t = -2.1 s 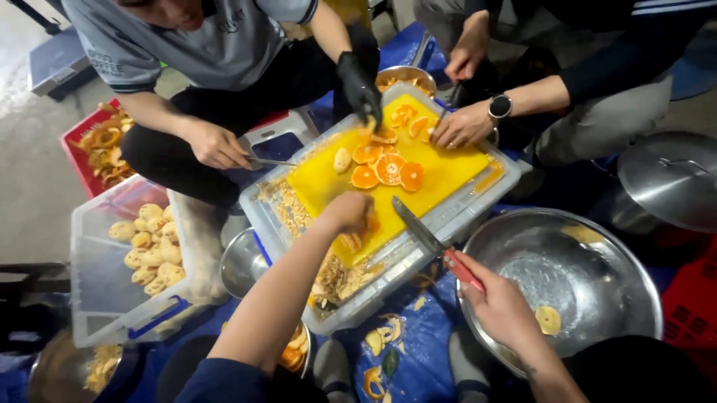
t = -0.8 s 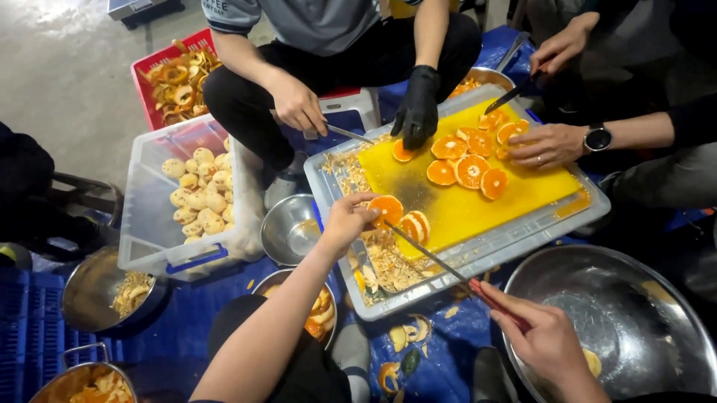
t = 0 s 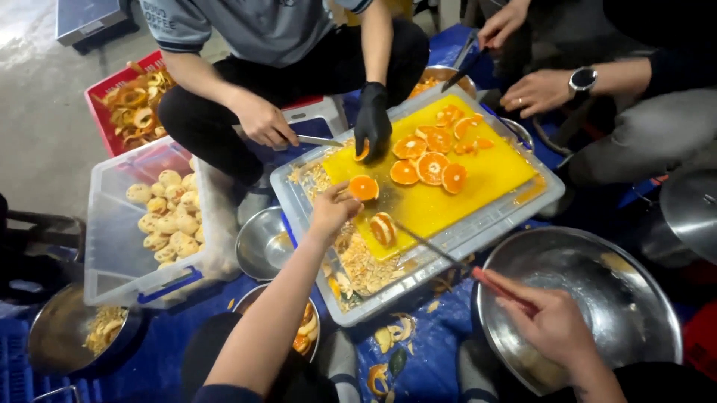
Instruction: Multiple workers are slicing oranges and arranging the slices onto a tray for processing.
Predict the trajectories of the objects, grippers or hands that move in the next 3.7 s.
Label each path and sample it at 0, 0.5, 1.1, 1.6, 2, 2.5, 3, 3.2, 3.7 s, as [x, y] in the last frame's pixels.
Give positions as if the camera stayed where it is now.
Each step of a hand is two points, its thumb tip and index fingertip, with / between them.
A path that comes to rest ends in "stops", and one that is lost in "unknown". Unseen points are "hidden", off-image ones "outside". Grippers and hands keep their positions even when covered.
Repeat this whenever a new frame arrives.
red-handled knife: [462, 265] [478, 262] [476, 267] [455, 262] [445, 255] [444, 246] [377, 262] [367, 265] [361, 247]
orange slice: [363, 188] [377, 194] hidden hidden hidden hidden hidden hidden hidden
orange slice: [385, 226] [385, 226] [379, 233] [362, 226] [366, 217] [367, 208] [350, 225] [348, 225] [342, 218]
left hand: [357, 205]/[350, 187] [376, 196]/[369, 194] [387, 244]/[381, 230] [353, 231]/[350, 229] [362, 228]/[361, 227] [380, 211]/[376, 198] [345, 231]/[338, 212] [351, 224]/[347, 210] [345, 216]/[344, 205]
right hand: [500, 304]/[487, 271] [520, 302]/[504, 270] [518, 305]/[500, 272] [494, 298]/[480, 267] [480, 286]/[468, 256] [474, 287]/[467, 254] [384, 307]/[390, 269] [369, 316]/[380, 271] [362, 298]/[371, 252]

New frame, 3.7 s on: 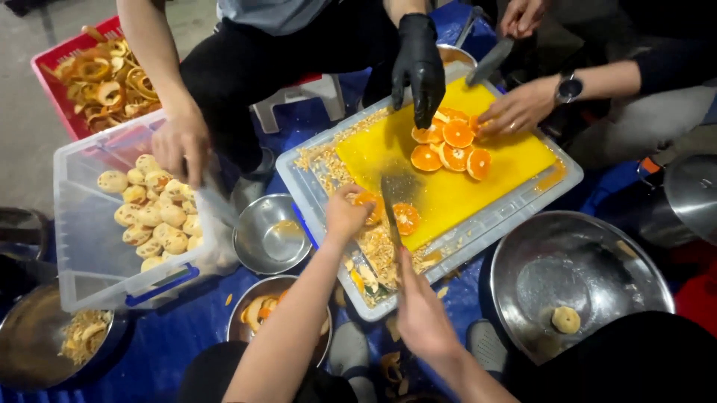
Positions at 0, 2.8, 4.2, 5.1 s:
red-handled knife: [395, 238] [462, 257] [450, 251] [455, 254]
peeled orange: hidden [251, 202] [383, 230] hidden
peeled orange: hidden [268, 225] [355, 219] [345, 211]
left hand: [371, 205]/[367, 193] [278, 247]/[271, 203] [353, 211]/[351, 212] [353, 218]/[328, 208]
right hand: [401, 293]/[405, 243] [485, 296]/[475, 268] [483, 284]/[472, 251] [486, 291]/[473, 258]

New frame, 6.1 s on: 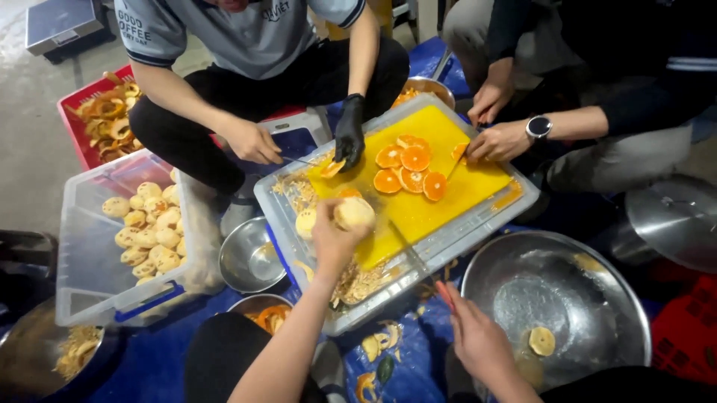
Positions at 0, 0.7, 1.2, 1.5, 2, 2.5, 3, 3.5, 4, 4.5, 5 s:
red-handled knife: [425, 270] [413, 267] [432, 266] [412, 268] [409, 269] [400, 256] [399, 258] [398, 265] [395, 264] [390, 265] [395, 270]
peeled orange: [354, 215] [377, 232] [383, 230] [374, 233] [377, 233] [378, 234] [373, 232] stops
left hand: [369, 226]/[344, 206] [384, 245]/[371, 220] [395, 242]/[376, 220] [386, 245]/[368, 225] [389, 247]/[372, 223] [390, 246]/[375, 222] [382, 244]/[369, 220] [381, 243]/[369, 219] [379, 241]/[370, 218] [377, 242]/[368, 220] [373, 241]/[365, 218]
right hand: [449, 319]/[439, 282] [436, 323]/[434, 279] [452, 320]/[449, 278] [438, 328]/[433, 288] [432, 329]/[431, 288] [422, 311]/[415, 269] [417, 305]/[414, 265] [418, 324]/[416, 281] [415, 320]/[409, 276] [406, 311]/[403, 273] [410, 324]/[411, 279]

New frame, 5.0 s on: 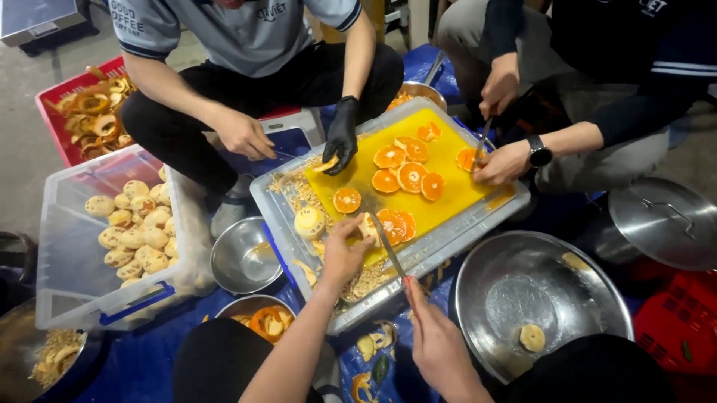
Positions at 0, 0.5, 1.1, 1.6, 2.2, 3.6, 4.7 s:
red-handled knife: [397, 265] [391, 261] [392, 266] [388, 258] [386, 269] [402, 277] [410, 273]
left hand: [373, 237]/[365, 215] [374, 238]/[366, 216] [369, 237]/[364, 218] [368, 236]/[365, 223] [378, 237]/[366, 224] [315, 262]/[324, 231] [325, 253]/[334, 225]
right hand: [412, 318]/[413, 274] [401, 313]/[403, 268] [407, 317]/[405, 272] [405, 304]/[401, 264] [400, 324]/[394, 275] [435, 305]/[424, 279] [449, 295]/[431, 269]

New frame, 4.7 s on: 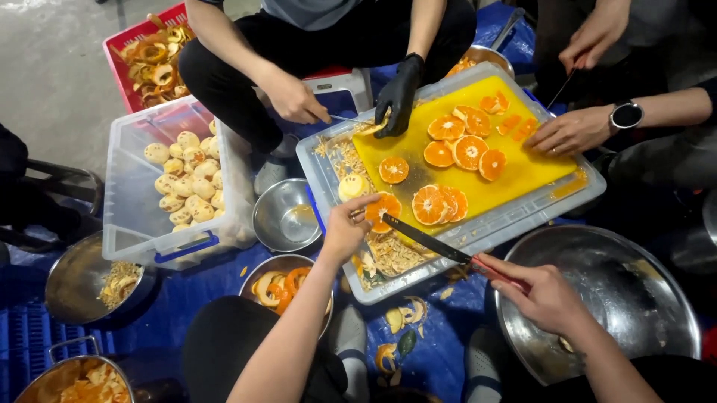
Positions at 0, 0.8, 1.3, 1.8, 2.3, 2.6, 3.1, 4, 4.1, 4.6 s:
red-handled knife: [457, 255] [465, 250] [461, 258] [471, 250] [469, 248] [475, 246] [475, 257] [478, 249] [477, 250] [470, 258]
orange slice: [382, 212] [387, 208] [388, 209] [388, 210] [391, 217] [389, 215] [390, 230] [390, 224] [390, 225] [388, 218]
left hand: [369, 223]/[382, 195] [375, 218]/[384, 192] [378, 218]/[387, 192] [382, 217]/[386, 197] [385, 223]/[394, 203] [385, 221]/[394, 203] [385, 231]/[402, 217] [387, 226]/[400, 208] [388, 226]/[400, 209] [384, 220]/[391, 199]
right hand: [498, 284]/[481, 254] [506, 280]/[488, 254] [505, 286]/[485, 262] [511, 283]/[497, 255] [512, 280]/[498, 252] [518, 280]/[504, 252] [515, 284]/[497, 256] [519, 273]/[501, 246] [520, 274]/[501, 248] [516, 282]/[498, 255]

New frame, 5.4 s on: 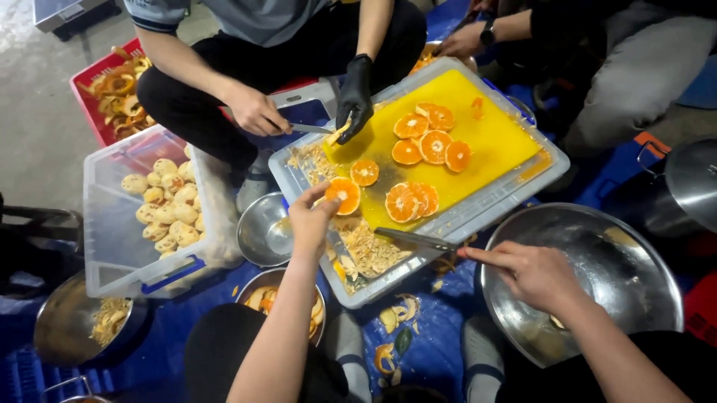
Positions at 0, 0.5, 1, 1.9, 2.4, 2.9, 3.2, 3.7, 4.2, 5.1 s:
red-handled knife: [444, 245] [455, 259] [451, 260] [472, 246] [465, 252] [468, 244] [470, 245] [471, 241] [453, 240] [439, 236]
orange slice: [343, 196] [363, 197] [405, 153] stops
orange slice: [402, 203] [402, 203] [402, 203] [369, 210] [371, 220] [371, 220] [371, 220] [371, 220] [376, 222] [353, 213]
left hand: [338, 200]/[326, 181] [361, 197]/[355, 189] [417, 184]/[408, 161] [368, 210]/[359, 199] [417, 120]/[416, 116] [448, 109]/[445, 105] [429, 96]/[432, 98] [403, 143]/[406, 138] [380, 232]/[367, 206] [351, 209]/[345, 200]
right hand: [493, 267]/[461, 252] [495, 283]/[472, 258] [493, 283]/[469, 254] [516, 276]/[502, 245] [505, 267]/[480, 254] [511, 270]/[485, 245] [510, 268]/[487, 245] [512, 262]/[489, 249] [495, 266]/[478, 238] [478, 258]/[459, 231]

